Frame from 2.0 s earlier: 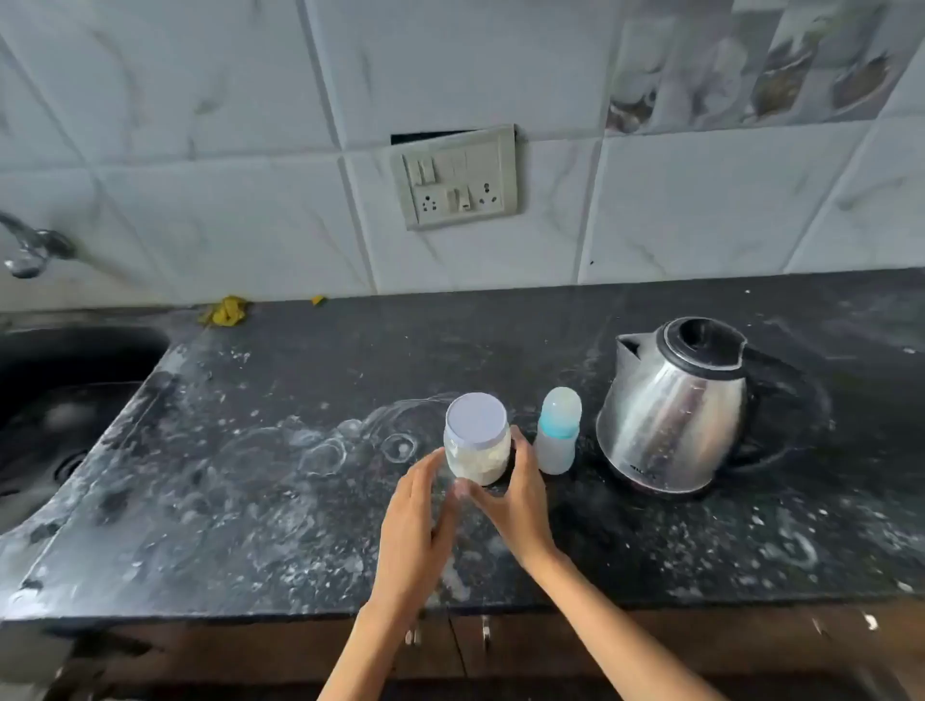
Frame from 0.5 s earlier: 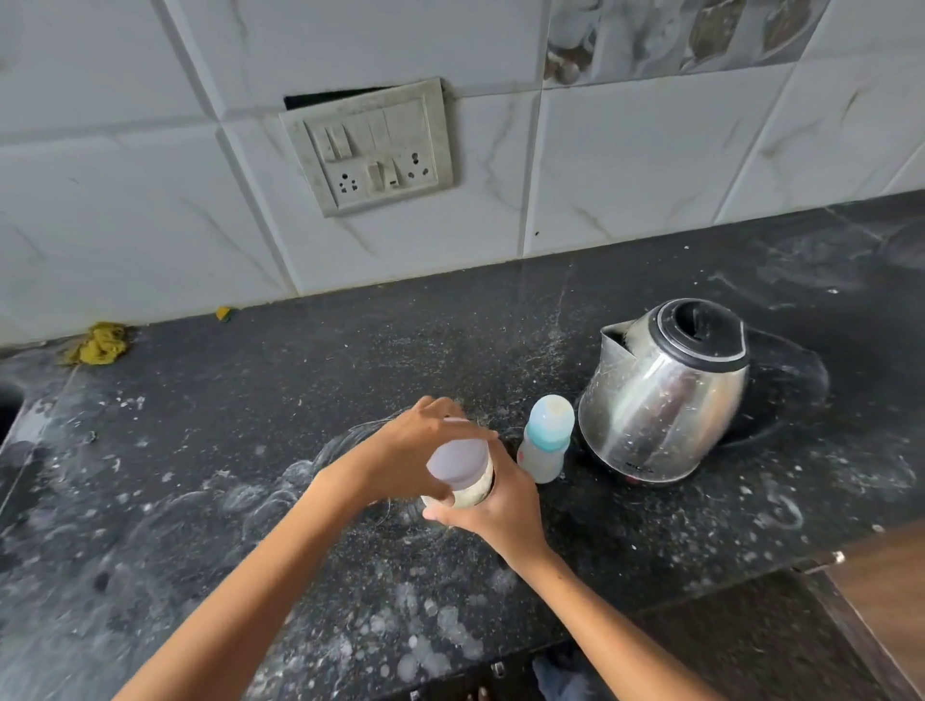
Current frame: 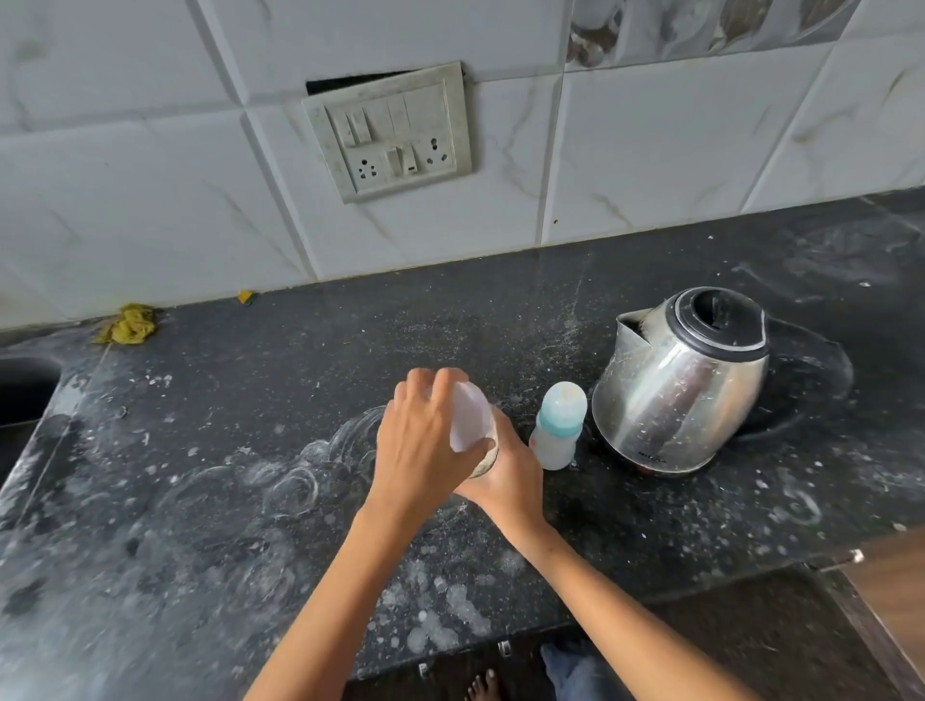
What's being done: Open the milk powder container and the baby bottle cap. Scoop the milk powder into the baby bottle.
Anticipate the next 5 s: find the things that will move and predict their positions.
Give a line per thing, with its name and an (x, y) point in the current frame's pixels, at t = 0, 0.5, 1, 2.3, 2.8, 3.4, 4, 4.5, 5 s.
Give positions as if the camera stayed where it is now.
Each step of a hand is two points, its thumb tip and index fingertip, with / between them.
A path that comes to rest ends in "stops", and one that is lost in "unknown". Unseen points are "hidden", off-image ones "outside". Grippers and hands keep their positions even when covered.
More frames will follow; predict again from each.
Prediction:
clear milk powder jar: (481, 457) (463, 440) (463, 440) (463, 440) (463, 440) (463, 440) (463, 440) (461, 446) (476, 448)
lavender jar lid: (464, 416) (473, 552) (494, 546) stops
baby bottle: (554, 445) (554, 445) (554, 445) (591, 450) (580, 436) (570, 438) stops
teal and clear bottle cap: (562, 409) (562, 409) (562, 409) (553, 410) (528, 438) (553, 534) stops
small mint green scoop: hidden (475, 431) (475, 431) (475, 431) (475, 431) (475, 431) (475, 431) (485, 439) (496, 449)
left hand: (490, 439)/(460, 378) (504, 593)/(451, 521) (534, 544)/(513, 502) (583, 428)/(559, 380) (550, 461)/(526, 418) (568, 561)/(569, 511) (470, 458)/(413, 408) (505, 473)/(457, 414) (511, 477)/(466, 411)
right hand: (431, 473)/(472, 403) (526, 522)/(528, 497) (535, 464)/(577, 425) (538, 463)/(577, 429) (527, 465)/(552, 427) (603, 507)/(604, 489) (510, 404)/(506, 393) (494, 442)/(483, 443) (538, 440)/(514, 463)

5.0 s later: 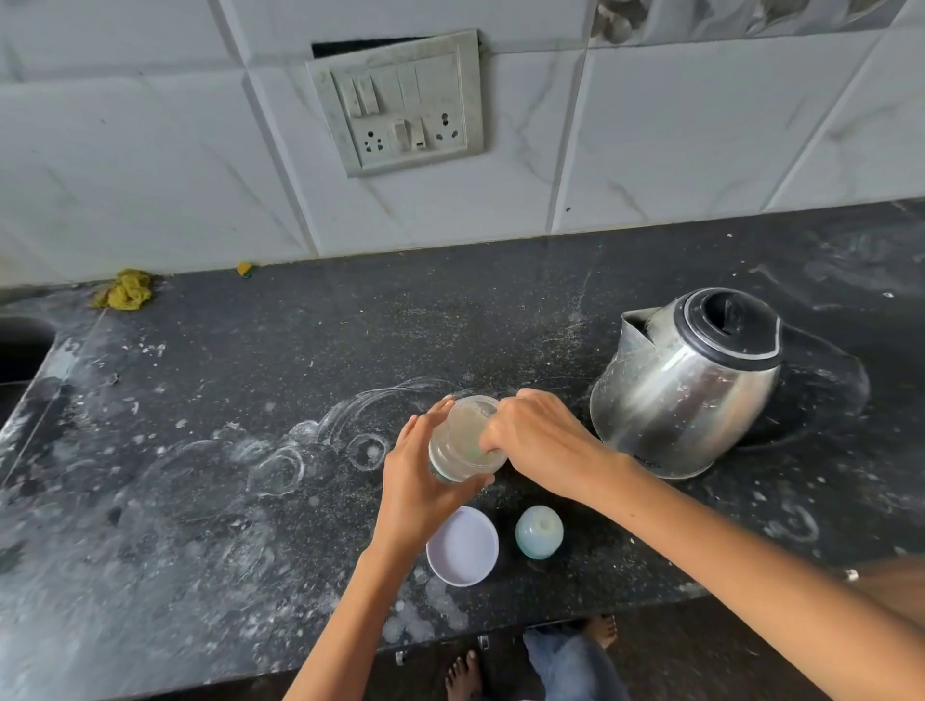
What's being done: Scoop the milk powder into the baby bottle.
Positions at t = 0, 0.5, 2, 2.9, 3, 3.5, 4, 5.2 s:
baby bottle: (557, 444) (557, 444) (557, 444) (573, 424) (575, 425) (578, 430) (572, 430) (570, 434)
small mint green scoop: (486, 445) (495, 455) (541, 413) (603, 420) (604, 420) (599, 427) (584, 429) (592, 432)
left hand: (498, 473)/(457, 403) (503, 476)/(467, 405) (522, 467)/(490, 421) (565, 448)/(551, 394) (565, 449)/(554, 394) (565, 454)/(564, 396) (565, 454)/(561, 399) (568, 460)/(567, 403)
right hand: (529, 437)/(503, 459) (499, 451)/(486, 446) (576, 417)/(579, 408) (641, 433)/(643, 421) (641, 432)/(644, 421) (630, 432)/(624, 422) (618, 456)/(607, 436) (631, 457)/(625, 449)

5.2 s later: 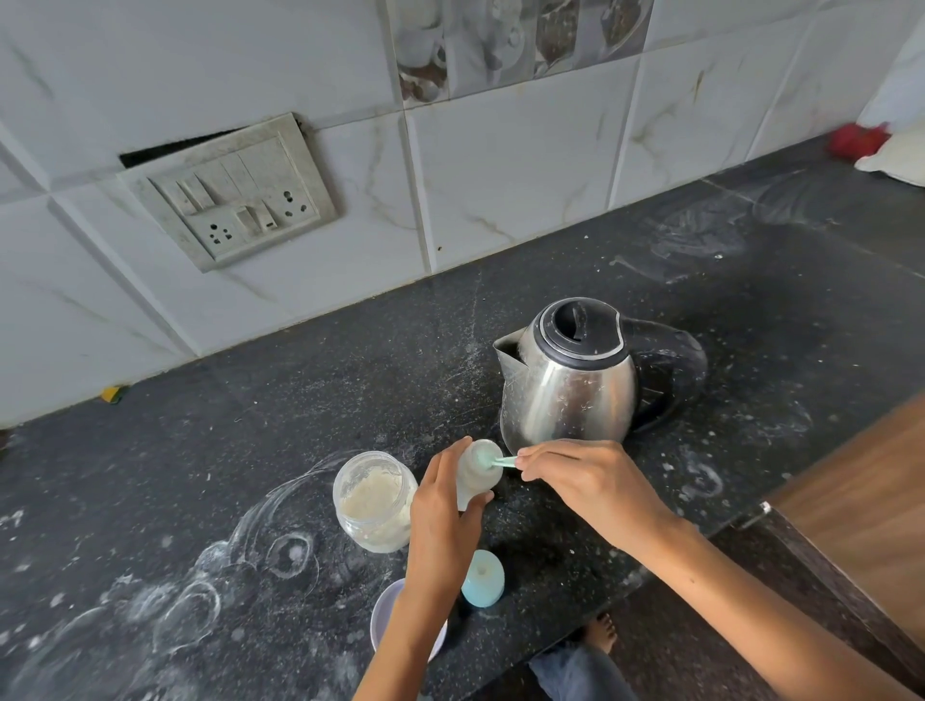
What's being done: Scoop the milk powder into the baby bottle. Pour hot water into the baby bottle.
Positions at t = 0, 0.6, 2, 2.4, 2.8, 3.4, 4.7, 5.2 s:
baby bottle: (477, 473) (475, 472) (472, 493) (472, 493) (472, 493) (477, 479) (499, 450) (493, 444)
small mint green scoop: (502, 461) (499, 459) hidden (394, 480) (392, 469) stops
steel electric kettle: (572, 383) (572, 383) (572, 383) (572, 383) (572, 383) (572, 383) (608, 395) (638, 383)
left hand: (488, 495)/(472, 440) (486, 494)/(471, 440) (390, 568)/(373, 539) (417, 571)/(401, 544) (490, 527)/(465, 491) (507, 471)/(447, 458) (528, 460)/(487, 422) (523, 457)/(481, 419)
right hand: (538, 475)/(528, 471) (536, 468)/(529, 464) (392, 468)/(388, 476) (404, 477)/(403, 475) (534, 474)/(538, 471) (699, 371)/(702, 367) (640, 350)/(626, 296) (646, 344)/(615, 286)

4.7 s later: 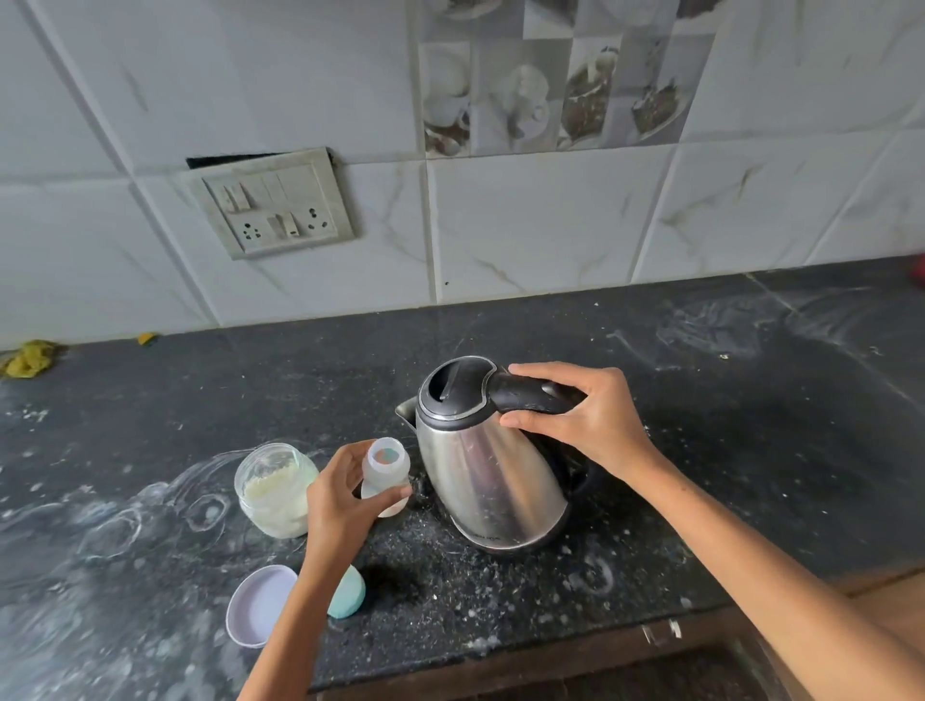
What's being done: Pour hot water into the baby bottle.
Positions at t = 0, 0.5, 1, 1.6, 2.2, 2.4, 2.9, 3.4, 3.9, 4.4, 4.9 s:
baby bottle: (386, 477) (389, 471) (380, 474) (379, 484) (378, 490) (379, 493) (380, 495) (381, 498) (382, 499) (382, 490) (368, 487)
steel electric kettle: (491, 457) (507, 453) (509, 464) (510, 467) (511, 468) (511, 468) (515, 469) (518, 470) (513, 471) (492, 471) (477, 454)
left hand: (412, 495)/(382, 448) (412, 491)/(387, 445) (408, 498)/(385, 449) (403, 512)/(385, 459) (401, 513)/(383, 462) (402, 515)/(384, 463) (403, 519)/(385, 468) (403, 523)/(387, 471) (404, 520)/(387, 470) (401, 504)/(376, 459) (395, 502)/(362, 455)
right hand: (507, 422)/(514, 369) (493, 416)/(486, 357) (466, 434)/(452, 375) (466, 434)/(451, 377) (463, 435)/(449, 377) (460, 435)/(446, 377) (463, 435)/(449, 378) (466, 436)/(450, 380) (472, 437)/(457, 378) (516, 440)/(525, 379) (514, 438)/(539, 396)

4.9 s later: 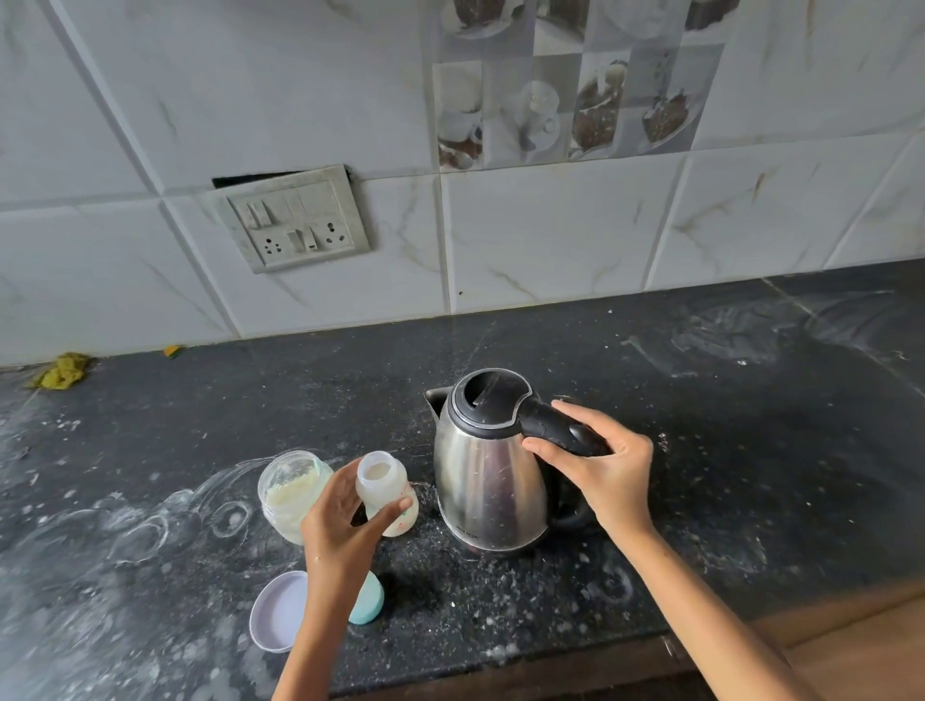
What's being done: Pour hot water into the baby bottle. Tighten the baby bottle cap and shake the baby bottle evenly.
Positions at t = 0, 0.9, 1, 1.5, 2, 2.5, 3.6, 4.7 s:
baby bottle: (386, 493) (291, 602) (259, 612) (201, 606) (241, 579) (279, 609) (316, 562) (307, 570)
teal and clear bottle cap: (366, 598) (366, 598) (366, 598) (371, 584) (367, 520) (303, 505) (356, 467) (358, 478)
steel electric kettle: (493, 461) (472, 467) stops
left hand: (412, 508)/(380, 462) (331, 611)/(281, 553) (299, 619)/(253, 561) (196, 622)/(213, 547) (197, 589)/(278, 504) (265, 602)/(294, 534) (342, 552)/(304, 514) (340, 563)/(302, 520)
right hand: (529, 445)/(553, 403) (404, 601)/(400, 583) (379, 618)/(376, 588) (346, 606)/(356, 553) (370, 506)/(372, 481) (283, 503)/(281, 455) (282, 506)/(335, 455) (302, 525)/(349, 469)

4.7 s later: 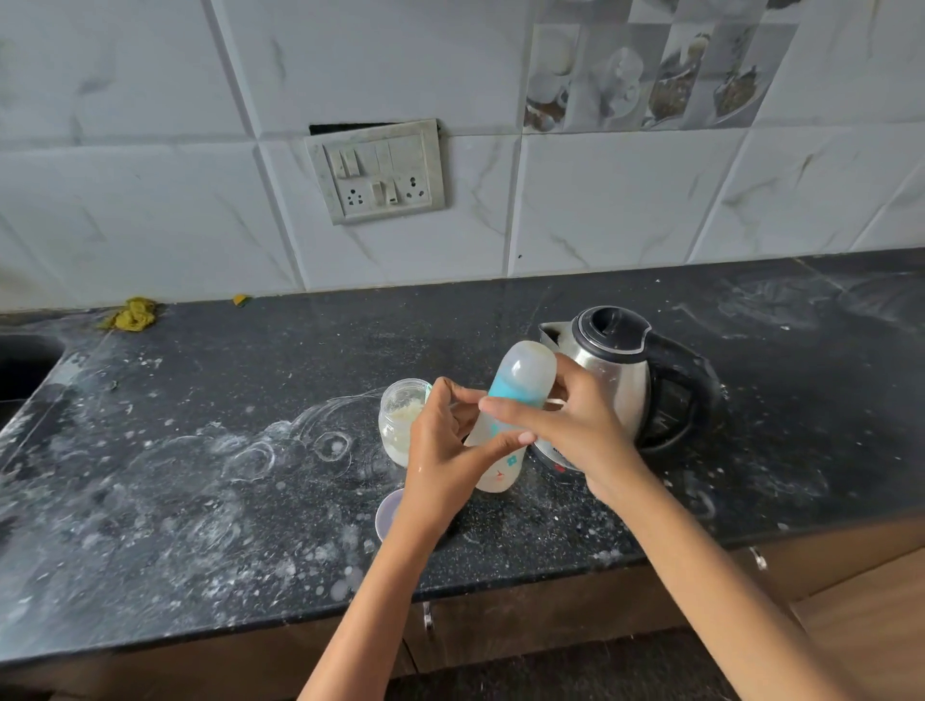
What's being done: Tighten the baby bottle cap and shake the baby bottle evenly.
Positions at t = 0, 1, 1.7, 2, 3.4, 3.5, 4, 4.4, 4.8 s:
baby bottle: (497, 447) (495, 441) (532, 430) (524, 449) (543, 446) (543, 450) (560, 442) (538, 460) (526, 449)
teal and clear bottle cap: (522, 379) (491, 364) (517, 353) (530, 362) (520, 365) (522, 368) (588, 389) (582, 391) (577, 395)
left hand: (536, 436)/(480, 410) (506, 419)/(478, 379) (542, 382)/(521, 357) (538, 397)/(534, 371) (546, 384)/(519, 329) (543, 391)/(525, 336) (505, 484)/(506, 440) (520, 530)/(516, 494) (523, 534)/(519, 492)
right hand: (488, 410)/(511, 372) (517, 427)/(517, 380) (497, 414)/(521, 377) (516, 437)/(515, 401) (498, 424)/(522, 396) (503, 432)/(523, 403) (587, 408)/(551, 379) (548, 437)/(586, 359) (543, 434)/(562, 375)

